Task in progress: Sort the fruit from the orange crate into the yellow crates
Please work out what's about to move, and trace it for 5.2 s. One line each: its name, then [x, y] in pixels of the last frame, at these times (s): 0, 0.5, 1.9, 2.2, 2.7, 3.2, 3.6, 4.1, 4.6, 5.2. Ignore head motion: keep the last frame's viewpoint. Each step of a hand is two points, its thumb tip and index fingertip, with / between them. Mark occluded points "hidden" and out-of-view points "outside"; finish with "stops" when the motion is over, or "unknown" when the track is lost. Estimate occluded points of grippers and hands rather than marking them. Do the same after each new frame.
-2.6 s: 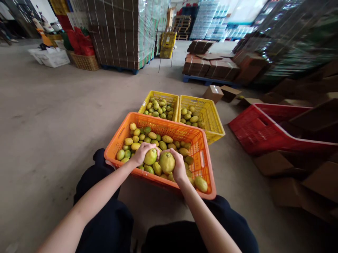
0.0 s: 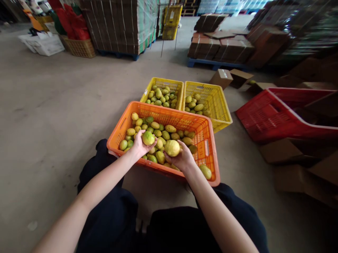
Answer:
small green-yellow lemon: [148, 138] [151, 142] [152, 147] [152, 147] [152, 147] [152, 147] [151, 139] [152, 140] [150, 139] [154, 137]
large bumpy yellow-green lemon: [172, 148] [174, 150] [170, 155] [170, 155] [170, 155] [170, 155] [171, 149] [171, 151] [169, 147] [169, 145]
left hand: [146, 130]/[150, 131] [150, 130]/[156, 132] [159, 136]/[160, 148] [159, 136]/[161, 149] [160, 136]/[161, 149] [160, 135]/[160, 147] [150, 129]/[153, 132] [150, 133]/[155, 133] [148, 132]/[153, 133] [162, 138]/[158, 131]
right hand: [176, 140]/[172, 140] [180, 137]/[173, 139] [171, 142]/[166, 148] [171, 141]/[165, 148] [170, 142]/[165, 148] [170, 141]/[167, 148] [174, 137]/[172, 140] [174, 143]/[170, 144] [171, 141]/[168, 140] [165, 144]/[171, 136]

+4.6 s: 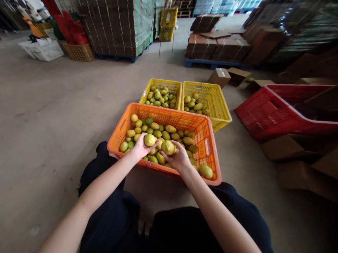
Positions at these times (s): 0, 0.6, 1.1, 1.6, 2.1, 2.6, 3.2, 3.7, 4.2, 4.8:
left hand: [147, 133]/[152, 134] [161, 138]/[157, 132] [166, 146]/[161, 137] [165, 146]/[161, 137] [165, 146]/[161, 137] [164, 146]/[162, 138] [163, 145]/[161, 135] [158, 134]/[158, 132] [154, 131]/[157, 135] [154, 132]/[156, 136]
right hand: [170, 141]/[168, 140] [164, 145]/[170, 136] [163, 148]/[171, 137] stops

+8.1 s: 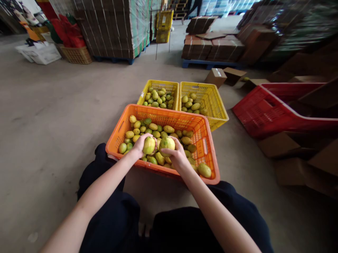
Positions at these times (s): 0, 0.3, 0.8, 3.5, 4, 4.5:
large bumpy yellow-green lemon: [167, 145] [167, 146] [167, 146] [193, 141] [165, 168] hidden
left hand: [154, 133]/[156, 138] [153, 133]/[157, 138] [153, 133]/[157, 137] [150, 147]/[148, 150] unknown
right hand: [162, 149]/[168, 138] [163, 149]/[168, 138] [163, 149]/[168, 138] [198, 131]/[192, 134] [160, 153]/[160, 154] [214, 117]/[212, 115]

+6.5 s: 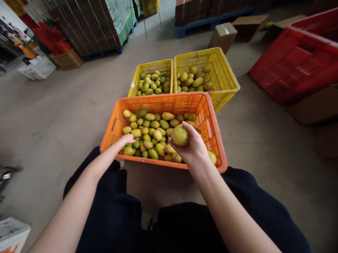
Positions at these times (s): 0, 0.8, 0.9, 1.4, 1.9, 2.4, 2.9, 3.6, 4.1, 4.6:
large smooth yellow lemon: [180, 136] [182, 130] [177, 129] [155, 135] [146, 139] [159, 137] [158, 141] [162, 138] [157, 140] [143, 133]
small smooth greenish lemon: hidden [145, 124] [141, 119] [132, 137] [126, 135] [134, 133] [126, 138] [127, 136] [127, 140] [139, 148]
left hand: [140, 140]/[135, 141] [147, 128]/[143, 126] [143, 123]/[142, 120] [141, 144]/[136, 131] [135, 141]/[131, 126] [127, 130]/[135, 125] [125, 128]/[130, 130] [123, 127]/[130, 128] [125, 129]/[126, 129] [137, 135]/[138, 135]
right hand: [181, 122]/[182, 126] [183, 115]/[184, 119] [178, 115]/[178, 118] [146, 144]/[155, 126] [137, 147]/[145, 129] [162, 126]/[156, 127] [159, 128]/[149, 130] [164, 129]/[156, 129] [158, 129]/[153, 130] [139, 135]/[137, 128]

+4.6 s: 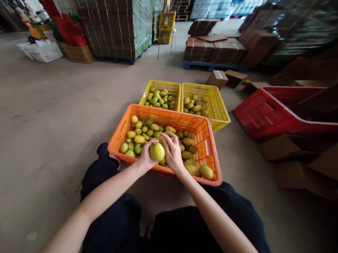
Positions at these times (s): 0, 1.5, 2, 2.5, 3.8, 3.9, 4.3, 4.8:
large smooth yellow lemon: [166, 139] [154, 149] [153, 149] [154, 149] [152, 137] [152, 137] [149, 144] [149, 150]
small smooth greenish lemon: [157, 152] [170, 152] [170, 152] [170, 152] [171, 143] [172, 143] [174, 148] [175, 152]
left hand: [156, 140]/[157, 140] [154, 136]/[160, 145] [154, 137]/[161, 146] [153, 137]/[160, 146] [146, 131]/[153, 130] [147, 131]/[155, 129] [150, 131]/[153, 136] [151, 135]/[151, 144]
right hand: [163, 141]/[159, 134] [171, 141]/[165, 149] [171, 141]/[166, 149] [170, 141]/[166, 149] [177, 131]/[171, 135] [177, 132]/[171, 135] [177, 134]/[172, 139] [173, 141]/[174, 144]

